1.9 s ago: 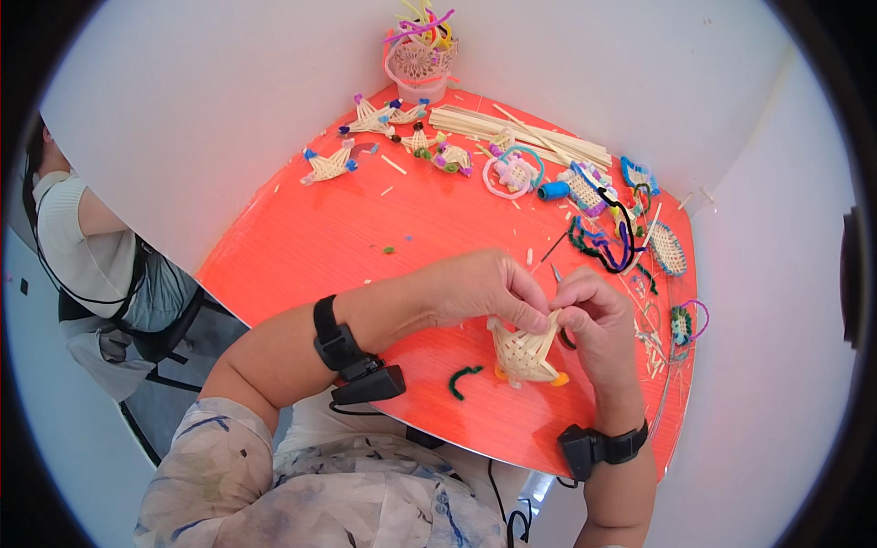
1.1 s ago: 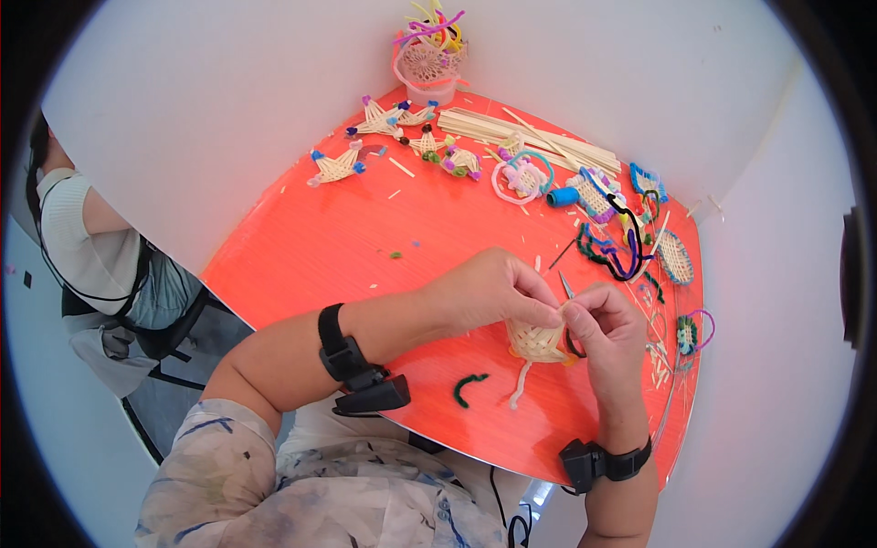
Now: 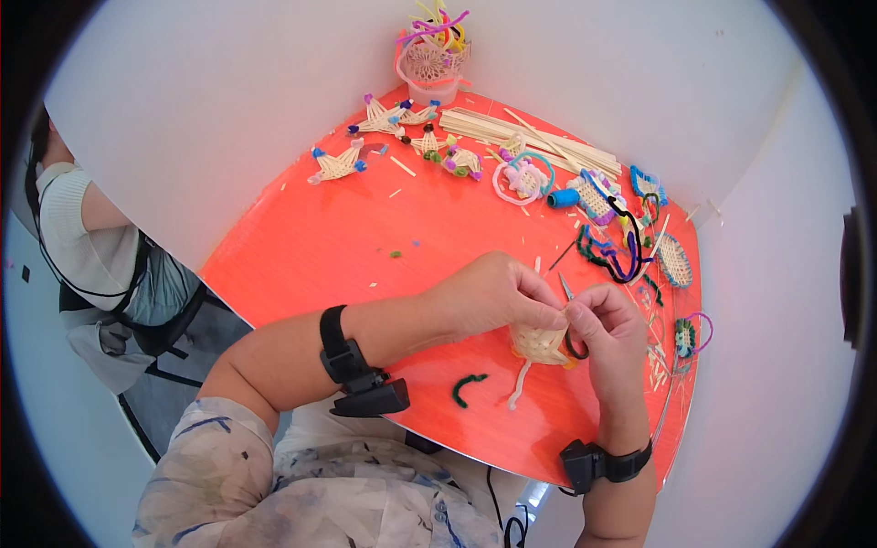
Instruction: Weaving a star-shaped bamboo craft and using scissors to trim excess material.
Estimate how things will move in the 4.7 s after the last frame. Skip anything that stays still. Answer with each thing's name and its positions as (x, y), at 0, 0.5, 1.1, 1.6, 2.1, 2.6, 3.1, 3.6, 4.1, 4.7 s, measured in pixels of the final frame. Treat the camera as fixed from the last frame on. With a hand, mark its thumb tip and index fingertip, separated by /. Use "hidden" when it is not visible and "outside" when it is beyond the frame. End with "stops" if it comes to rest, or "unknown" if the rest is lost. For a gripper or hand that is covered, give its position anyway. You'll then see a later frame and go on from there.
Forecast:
woven bamboo star with orange tips: (540, 342) (544, 342) (522, 275) (522, 279) (536, 315) (532, 317) (529, 325) (547, 344) (533, 314) (521, 318)
white pipe cleaner: (522, 378) (522, 378) (522, 378) (562, 341) (580, 296) (571, 302) (563, 303) (583, 331) (561, 294) (561, 293)
left hand: (557, 321)/(556, 320) (560, 319)/(561, 320) (532, 243)/(533, 250) (534, 248)/(535, 258) (557, 298)/(557, 290) (551, 299)/(551, 299) (553, 305)/(551, 303) (558, 343)/(561, 332) (546, 297)/(541, 291) (546, 292)/(545, 295)
right hand: (568, 309)/(572, 310) (572, 305)/(578, 310) (582, 323)/(586, 313) (572, 358)/(578, 353) (588, 301)/(592, 305) (590, 307)/(587, 304) (581, 316)/(582, 309) (575, 328)/(582, 322) (572, 319)/(574, 302) (562, 319)/(567, 308)

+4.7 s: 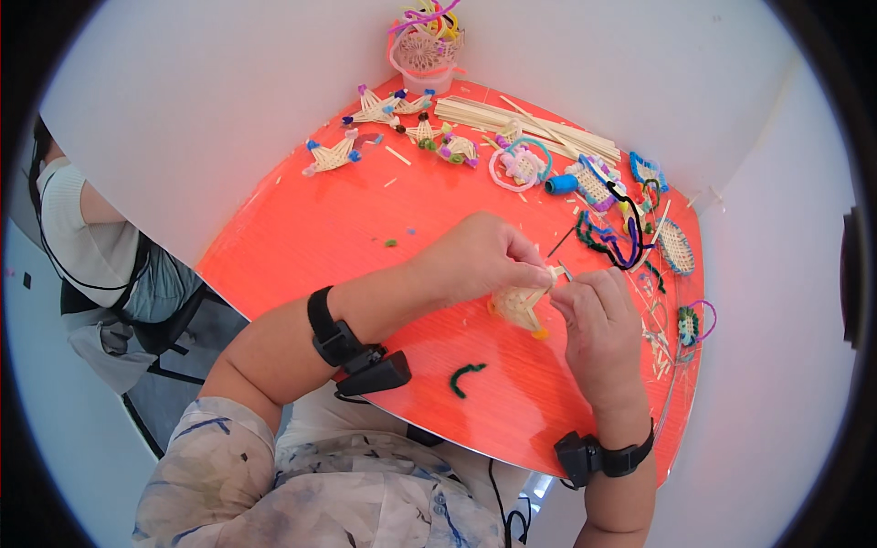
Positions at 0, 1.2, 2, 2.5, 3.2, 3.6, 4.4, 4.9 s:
woven bamboo star with orange tips: (518, 304) (534, 336) (537, 325) (539, 317) (531, 320) (536, 311) (540, 313) (548, 317)
white pipe cleaner: (555, 274) (568, 317) (568, 301) (567, 291) (563, 281) (560, 276) (563, 279) (567, 288)
left hand: (544, 278)/(542, 281) (546, 333)/(540, 327) (542, 300)/(533, 292) (551, 305)/(549, 299) (540, 307)/(535, 293) (547, 287)/(543, 292) (554, 288)/(557, 291) (555, 300)/(558, 295)
right hand: (561, 305)/(565, 293) (567, 311)/(568, 313) (566, 300)/(575, 290) (565, 308)/(579, 307) (552, 314)/(565, 302) (570, 295)/(585, 295) (565, 299)/(569, 275) (579, 288)/(576, 283)

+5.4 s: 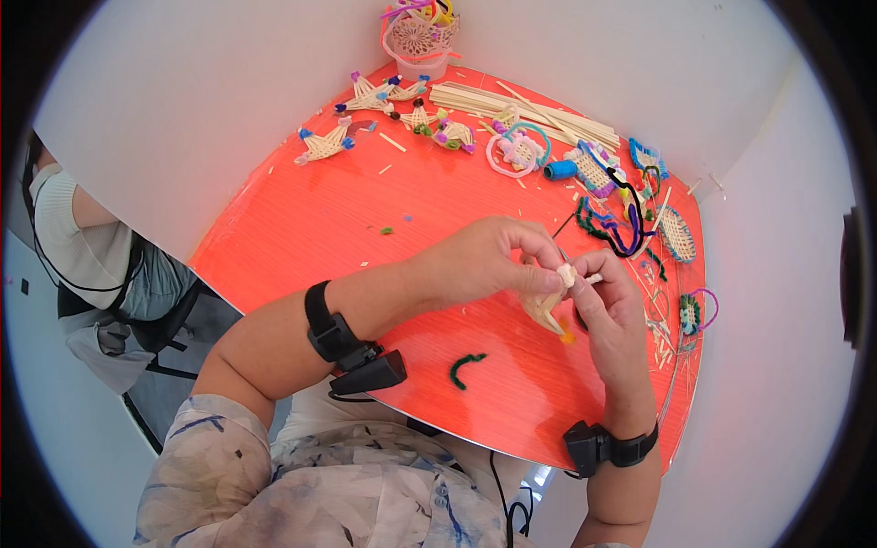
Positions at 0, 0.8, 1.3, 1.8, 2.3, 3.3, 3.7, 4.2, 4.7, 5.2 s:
white pipe cleaner: (567, 275) (566, 265) (573, 269) (568, 299) (572, 269) (570, 283) (568, 272) (571, 266) (568, 262) (578, 284)
left hand: (559, 288)/(558, 287) (558, 268)/(566, 280) (559, 275)/(569, 280) (553, 303)/(549, 296) (556, 270)/(563, 275) (550, 291)/(556, 285) (556, 277)/(562, 276) (559, 280)/(570, 263) (562, 269)/(561, 265) (561, 301)/(555, 294)
right hand: (573, 280)/(572, 279) (575, 298)/(587, 260) (576, 290)/(584, 273) (572, 296)/(569, 305) (593, 285)/(608, 260) (588, 294)/(577, 280) (585, 294)/(584, 270) (584, 284)/(589, 275) (581, 281)/(586, 268) (581, 289)/(582, 270)

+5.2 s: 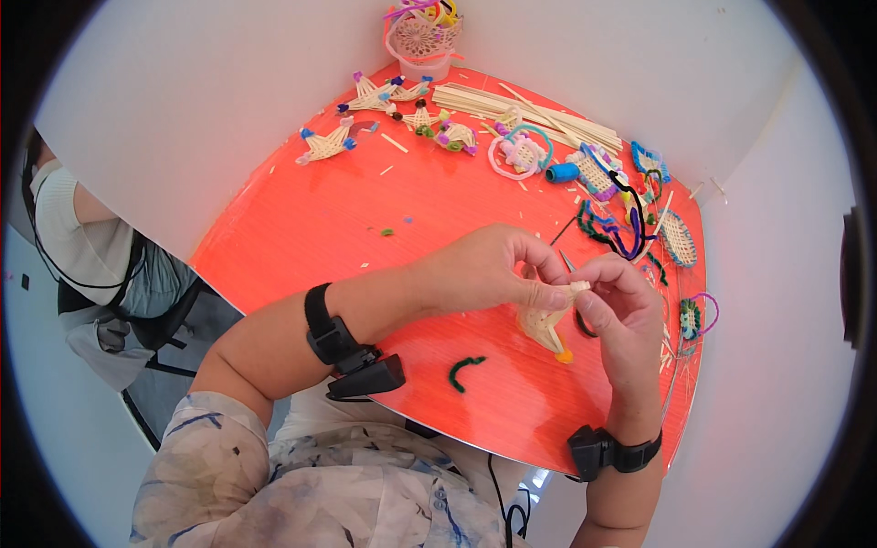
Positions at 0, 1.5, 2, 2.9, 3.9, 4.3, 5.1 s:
woven bamboo star with orange tips: (541, 325) (540, 334) (548, 304) (550, 309) (542, 304) (550, 314) (543, 301)
white pipe cleaner: (578, 288) (575, 297) (572, 263) (579, 269) (576, 272) (580, 278) (574, 266)
left hand: (562, 305)/(555, 298) (562, 314)/(542, 319) (558, 271)/(555, 282) (564, 274)/(570, 261) (558, 278)/(562, 261) (563, 282)/(568, 265) (557, 269)/(562, 253)
right hand: (582, 293)/(583, 274) (569, 309)/(570, 291) (582, 288)/(581, 262) (581, 285)/(592, 276) (596, 290)/(617, 255) (585, 292)/(598, 283) (594, 289)/(607, 269)

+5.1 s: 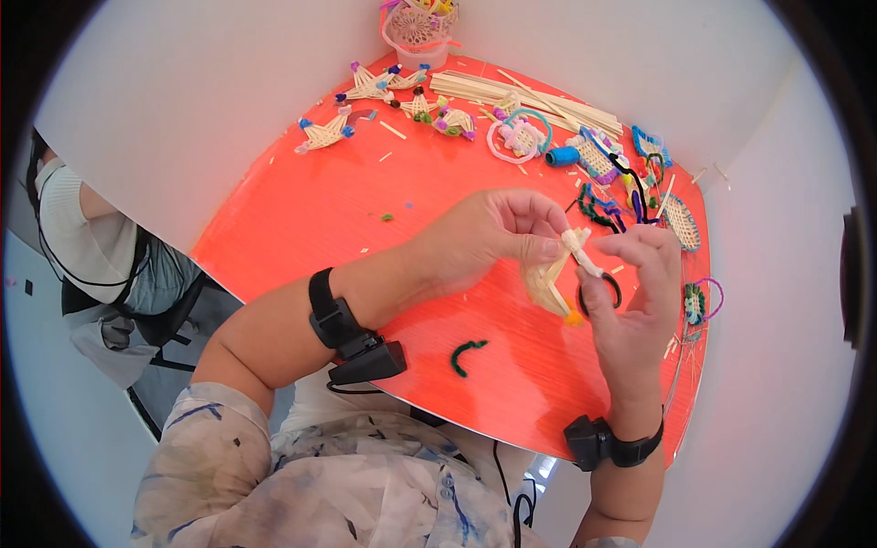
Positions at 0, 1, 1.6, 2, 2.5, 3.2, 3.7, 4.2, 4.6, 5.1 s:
woven bamboo star with orange tips: (545, 281) (544, 286) (553, 289) (555, 292) (544, 273) (550, 288) (565, 271) (564, 273) (563, 258) (552, 265)
white pipe cleaner: (575, 245) (576, 262) (581, 252) (580, 270) (574, 239) (581, 260) (594, 237) (591, 229) (586, 210) (575, 226)
left hand: (558, 248)/(563, 232) (556, 278)/(559, 270) (565, 260)/(568, 244) (563, 274)/(565, 259) (559, 246)/(562, 232) (560, 274)/(565, 254) (557, 274)/(554, 263) (559, 261)/(557, 259) (555, 247)/(554, 252) (554, 250)/(556, 245)
right hand: (596, 270)/(609, 248) (579, 297)/(577, 290) (585, 274)/(600, 255) (586, 280)/(595, 276) (586, 272)/(600, 244) (582, 269)/(581, 269) (603, 250)/(593, 242) (593, 253)/(572, 247) (590, 260)/(573, 258) (563, 283)/(564, 285)

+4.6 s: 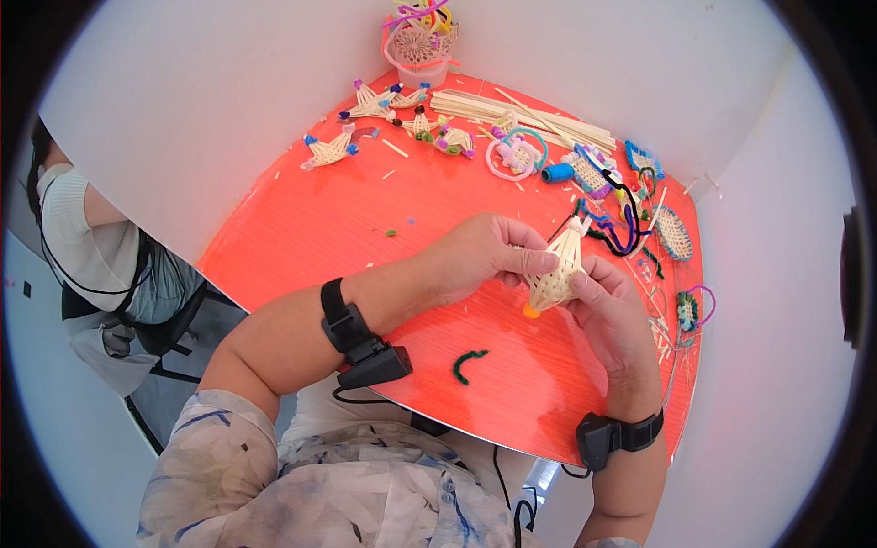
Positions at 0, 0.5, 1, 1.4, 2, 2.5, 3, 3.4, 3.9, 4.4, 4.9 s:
woven bamboo star with orange tips: (556, 271) (547, 278) (553, 298) (572, 273) (565, 257) (541, 283) (543, 297) (537, 302) (545, 323) (541, 317) (535, 309)
white pipe cleaner: (578, 225) (568, 240) (576, 261) (611, 241) (599, 225) (566, 245) (562, 249) (563, 258) (567, 270) stops
left hand: (549, 260)/(548, 265) (548, 263)/(550, 259) (553, 283)/(551, 281) (554, 264)/(564, 259) (550, 259)/(560, 254) (548, 243)/(554, 234) (546, 247)/(554, 254) (547, 257)/(556, 263) (551, 270)/(563, 281) (553, 277)/(558, 279) (554, 274)/(556, 276)
right hand: (582, 272)/(567, 270) (557, 294)/(558, 296) (583, 271)/(576, 268) (617, 251)/(603, 241) (582, 270)/(573, 263) (543, 300)/(549, 299) (584, 274)/(597, 263) (573, 289)/(586, 269) (570, 291)/(580, 277) (567, 286)/(580, 280) (587, 271)/(583, 270)

